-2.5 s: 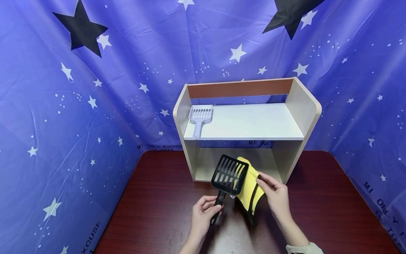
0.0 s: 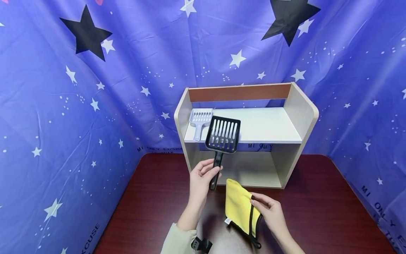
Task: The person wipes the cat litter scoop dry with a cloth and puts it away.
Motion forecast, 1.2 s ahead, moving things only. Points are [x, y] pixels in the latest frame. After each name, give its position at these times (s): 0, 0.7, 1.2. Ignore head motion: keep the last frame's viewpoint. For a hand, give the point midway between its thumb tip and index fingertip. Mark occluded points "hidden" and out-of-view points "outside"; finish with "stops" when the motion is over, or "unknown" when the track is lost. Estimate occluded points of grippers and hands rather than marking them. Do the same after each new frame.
black litter scoop: [221, 141] [228, 124] [227, 122]
yellow cloth with black trim: [242, 210] [249, 211] [261, 210]
left hand: [220, 164] [228, 138] [229, 138]
right hand: [254, 199] [263, 200] [276, 198]

